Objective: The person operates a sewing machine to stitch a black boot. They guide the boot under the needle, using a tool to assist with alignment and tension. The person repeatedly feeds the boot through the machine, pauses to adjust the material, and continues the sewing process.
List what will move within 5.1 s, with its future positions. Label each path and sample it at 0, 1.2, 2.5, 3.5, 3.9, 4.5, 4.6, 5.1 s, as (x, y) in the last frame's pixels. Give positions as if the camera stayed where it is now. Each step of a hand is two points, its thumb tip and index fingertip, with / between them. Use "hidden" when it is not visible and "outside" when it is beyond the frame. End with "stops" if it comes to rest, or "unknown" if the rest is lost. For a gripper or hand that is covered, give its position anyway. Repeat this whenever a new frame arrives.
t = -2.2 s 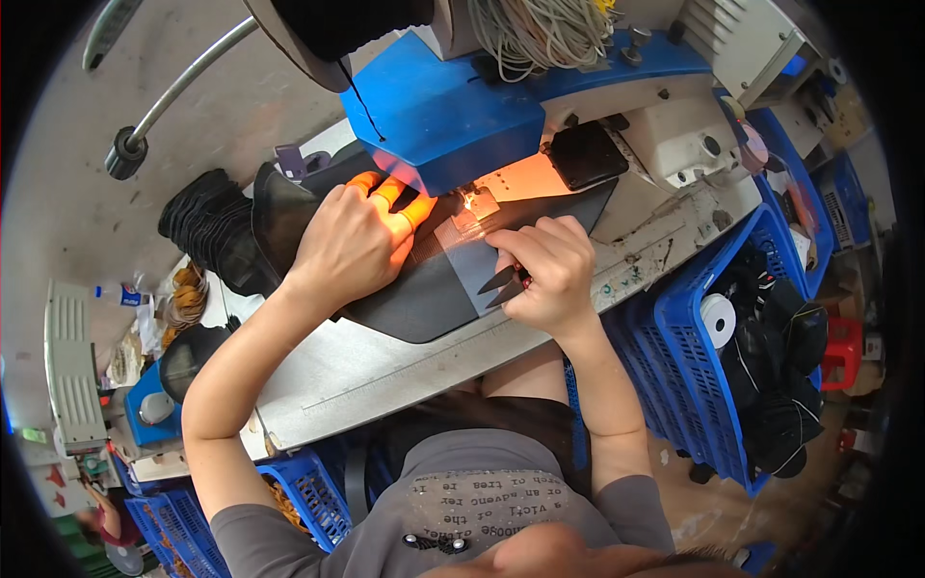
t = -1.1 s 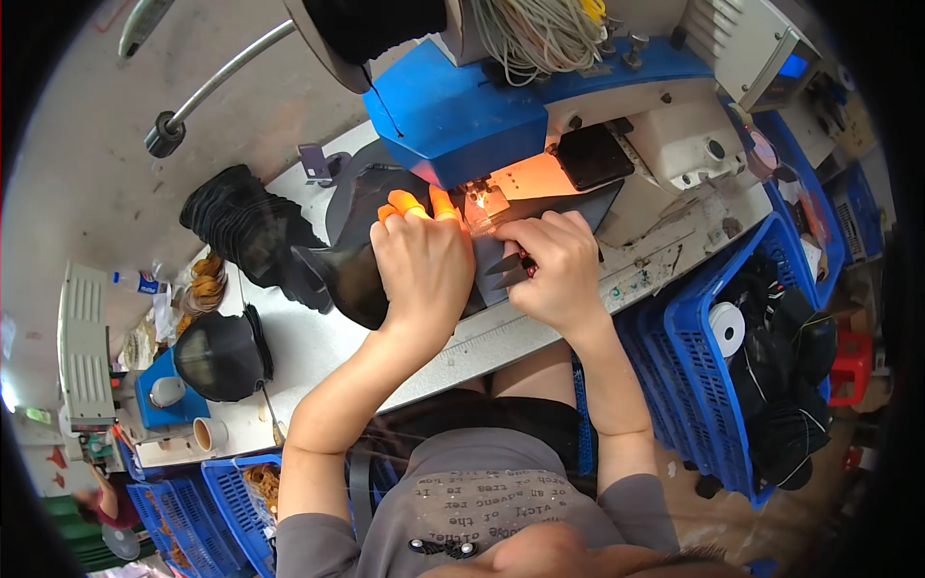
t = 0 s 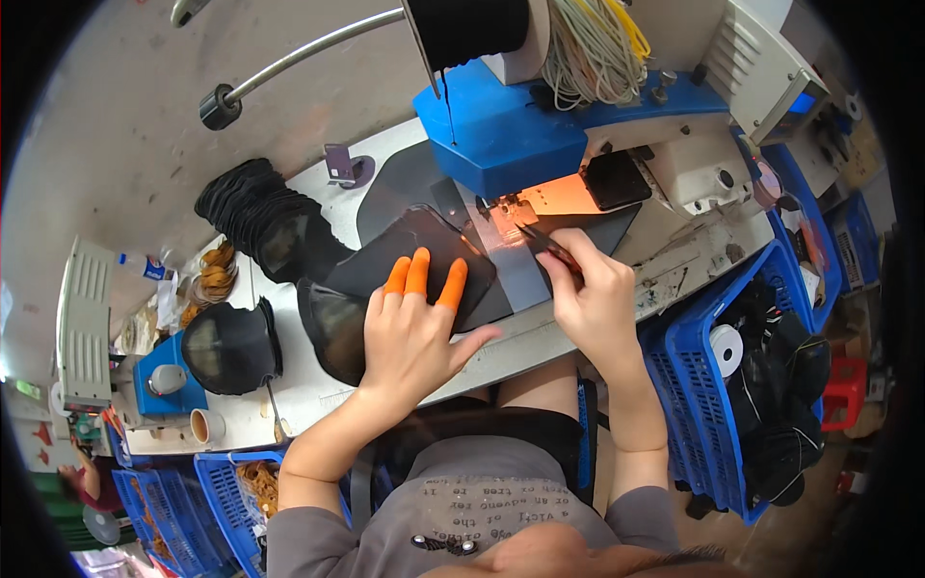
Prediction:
thread snips with red handles: (551, 247) (469, 368) (484, 378) (541, 274) (567, 272) (529, 245) (530, 242) (527, 235)
black boot upper piece: (373, 289) (438, 399) (415, 397) (223, 340) stops
black boot upper piece: (301, 243) (301, 243) (301, 243) (302, 249) (358, 203) (383, 225) (382, 220) (381, 209)
left hand: (479, 314)/(457, 266) (420, 370)/(416, 363) (387, 383)/(401, 368) (353, 281)/(348, 257) (393, 239)/(384, 225) (484, 268)/(476, 229) (484, 262)/(476, 226) (483, 255)/(480, 222)
right hand: (550, 255)/(545, 242) (434, 362)/(431, 349) (445, 385)/(467, 397) (543, 269)/(518, 248) (539, 266)/(526, 229) (524, 250)/(528, 224) (523, 247)/(526, 219) (512, 233)/(521, 210)

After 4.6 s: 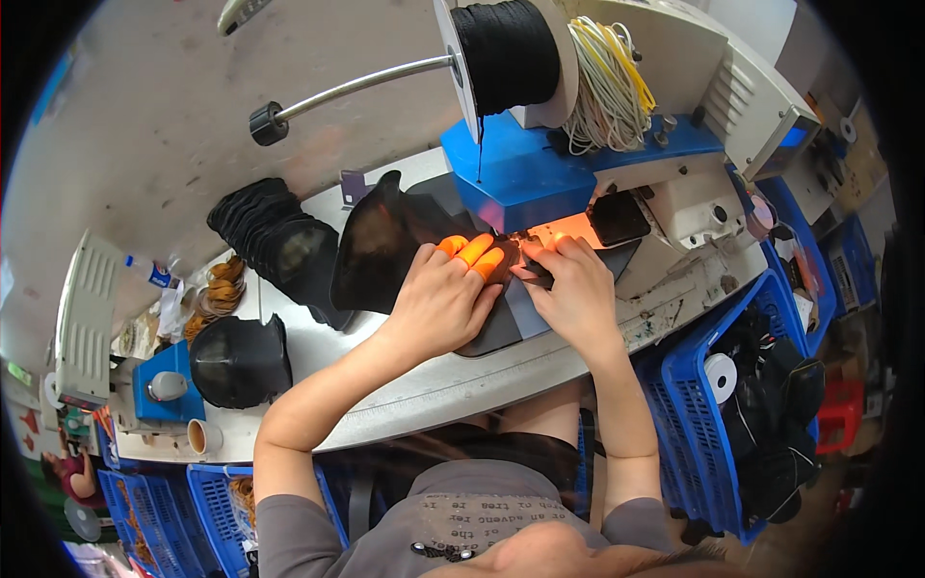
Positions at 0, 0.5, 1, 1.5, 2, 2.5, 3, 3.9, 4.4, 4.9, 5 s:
thread snips with red handles: (536, 275) (534, 268) (533, 270) (551, 270) (575, 282) (575, 281) (569, 282) (534, 314) (534, 316) (557, 310) (561, 310)
black boot upper piece: (397, 249) (397, 237) (394, 233) (396, 228) (402, 228) (405, 252) (403, 267) (416, 265) (409, 261) (395, 246) (394, 246)
left hand: (494, 292)/(487, 258) (492, 285)/(491, 254) (490, 283)/(491, 253) (478, 273)/(485, 246) (460, 275)/(470, 252) (473, 282)/(457, 275) (483, 267)/(476, 252) (468, 312)/(477, 268) (469, 302)/(484, 269) (457, 283)/(469, 260) (460, 280)/(459, 262)
right hand: (529, 279)/(533, 253) (520, 266)/(528, 244) (523, 266)/(524, 244) (546, 274)/(542, 250) (556, 261)/(560, 256) (557, 262)/(560, 255) (551, 265)/(556, 257) (547, 312)/(528, 288) (546, 313)/(527, 281) (559, 309)/(544, 279) (562, 308)/(547, 279)

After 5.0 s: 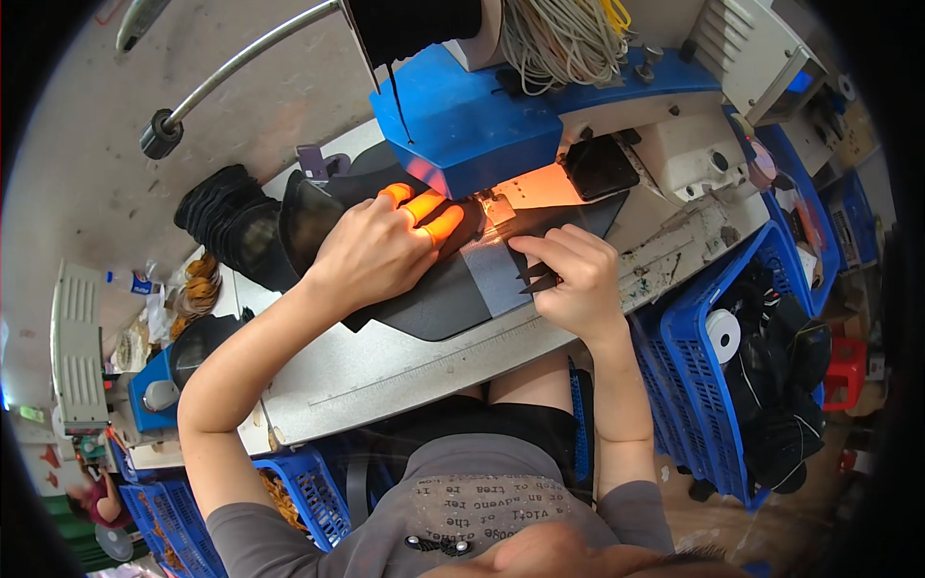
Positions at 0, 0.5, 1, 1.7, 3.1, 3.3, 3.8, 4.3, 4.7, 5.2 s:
thread snips with red handles: (541, 277) (540, 277) (540, 276) (539, 248) (446, 358) (419, 353) (443, 350) (473, 334) (498, 319) (530, 301)
black boot upper piece: (344, 224) (328, 225) (348, 270) (367, 288) (306, 351) (289, 391) (314, 402) (154, 392) (209, 368) (203, 367)
left hand: (425, 250)/(423, 231) (420, 236)/(435, 206) (437, 238)/(431, 213) (457, 238)/(431, 220) (342, 381)/(338, 348) (307, 391)/(310, 368) (329, 394)/(335, 373) (236, 394)/(207, 372) (295, 334)/(256, 321) (279, 322)/(233, 307)
right hand: (543, 274)/(522, 243) (544, 270)/(523, 243) (543, 260)/(521, 241) (539, 261)/(528, 226) (423, 363)/(408, 284) (379, 358)/(387, 324) (397, 349)/(431, 362) (450, 310)/(442, 285) (471, 282)/(466, 274) (473, 283)/(470, 279)

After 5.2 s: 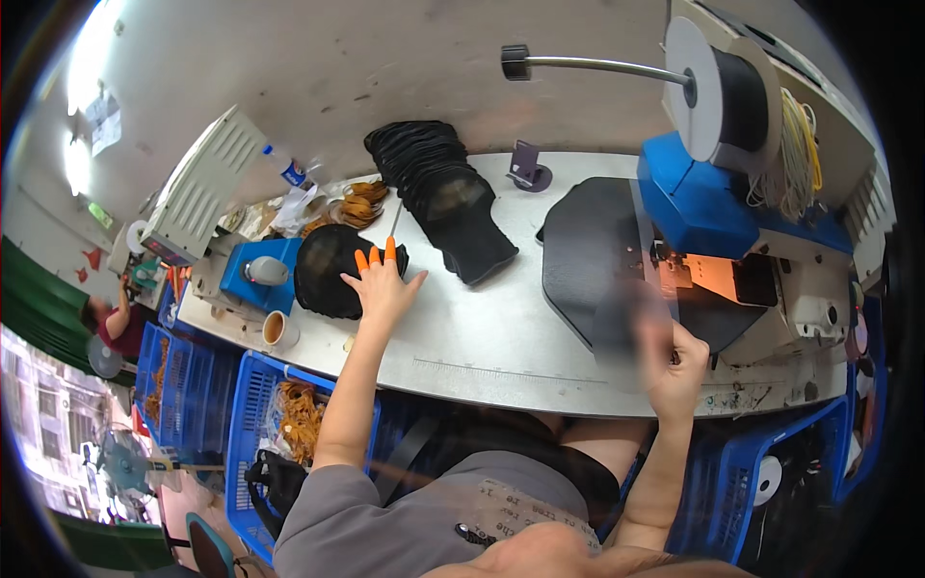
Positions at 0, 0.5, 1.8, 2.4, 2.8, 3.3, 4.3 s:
thread snips with red handles: (673, 355) (666, 346) (665, 305) (667, 292) (688, 311) (691, 320) (688, 319)
black boot upper piece: (344, 270) (362, 264) stops
black boot upper piece: (464, 218) (456, 218) (584, 219) (603, 189) (600, 189) (603, 195) (606, 233)
left hand: (422, 276)/(386, 240) (499, 270)/(496, 243) (624, 299)/(642, 274) (623, 274)/(633, 253) (614, 263)/(620, 249) (618, 263)/(623, 249) (612, 287)/(631, 260)
right hand: (639, 321)/(637, 318) (639, 319)/(635, 319) (662, 309)/(665, 284) (664, 286)/(665, 266) (686, 300)/(688, 288) (687, 292)/(689, 289) (685, 304)/(688, 293)

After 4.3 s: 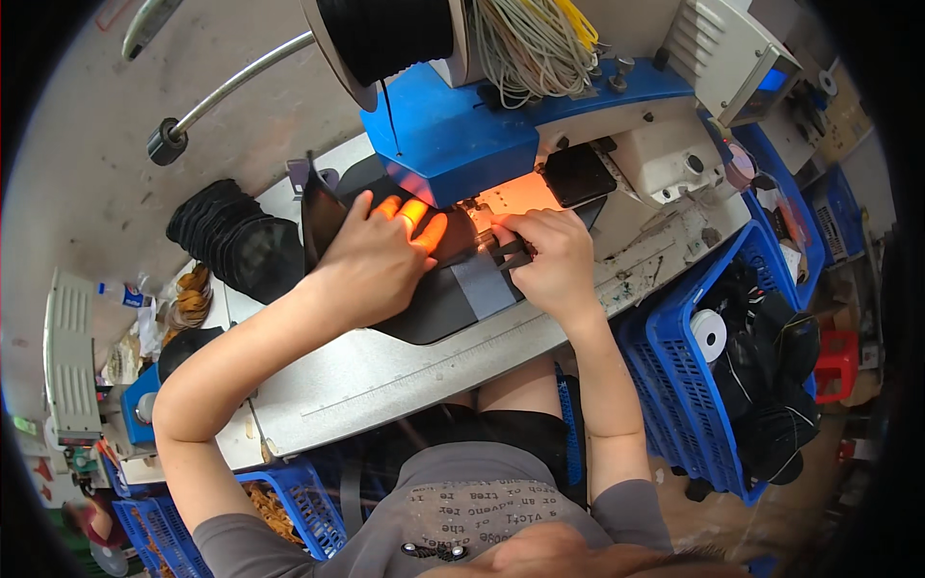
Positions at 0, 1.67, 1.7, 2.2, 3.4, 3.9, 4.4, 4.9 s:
thread snips with red handles: (517, 253) (469, 233) (466, 231) (501, 237) (459, 365) (449, 393) (477, 356) (470, 352)
black boot upper piece: (361, 231) (339, 270) (338, 269) (332, 295) (369, 394) (414, 418) (426, 394) (425, 405)
left hand: (419, 264)/(428, 225) (418, 251)/(389, 239) (420, 253)/(389, 247) (433, 325)/(402, 268) (335, 396)/(354, 404) (403, 403)/(390, 419) (423, 369)/(410, 361) (420, 359)/(409, 353)
right hand: (507, 240)/(503, 228) (485, 255)/(485, 222) (482, 251)/(483, 220) (498, 245)/(506, 232) (410, 373)/(418, 367) (415, 390)/(418, 368) (436, 356)/(434, 360) (433, 350)/(426, 356)

